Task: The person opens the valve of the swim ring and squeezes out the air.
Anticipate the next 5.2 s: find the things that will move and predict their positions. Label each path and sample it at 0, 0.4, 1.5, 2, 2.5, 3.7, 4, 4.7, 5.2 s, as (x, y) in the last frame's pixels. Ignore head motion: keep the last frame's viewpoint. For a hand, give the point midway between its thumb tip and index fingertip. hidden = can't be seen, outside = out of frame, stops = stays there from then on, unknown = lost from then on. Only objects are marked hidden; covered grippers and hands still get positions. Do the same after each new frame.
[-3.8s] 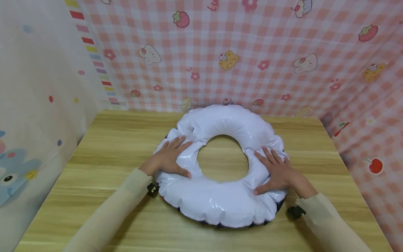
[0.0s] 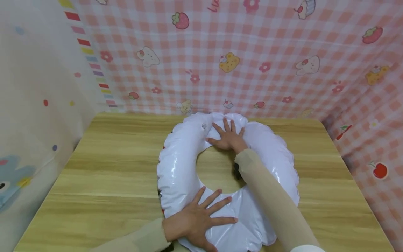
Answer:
white inflatable swim ring: (226, 179) (226, 180) (226, 182) (226, 182) (225, 181) (222, 175) (221, 174) (220, 170) (220, 169)
left hand: (226, 232) (225, 230) (201, 160) (187, 149) (187, 151) unknown
right hand: (209, 131) (209, 130) (225, 126) (240, 129) (255, 155) (249, 164) (248, 164) (247, 162) (247, 160)

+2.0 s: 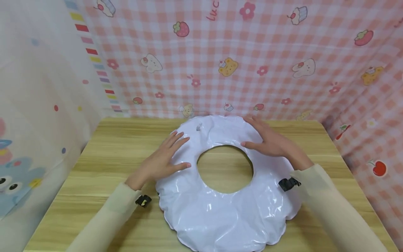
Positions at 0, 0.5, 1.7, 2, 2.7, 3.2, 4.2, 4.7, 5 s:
white inflatable swim ring: (227, 181) (226, 180) (223, 175) (222, 175) (222, 171) stops
right hand: (240, 130) (255, 155) (250, 164) (249, 164) (247, 163) (247, 160) (251, 175) unknown

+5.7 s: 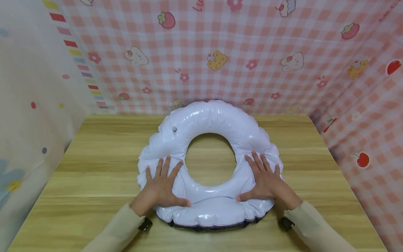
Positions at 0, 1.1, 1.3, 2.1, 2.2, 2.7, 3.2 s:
white inflatable swim ring: (210, 165) (211, 165) (210, 165) (212, 167) (211, 167) (211, 170) (211, 174)

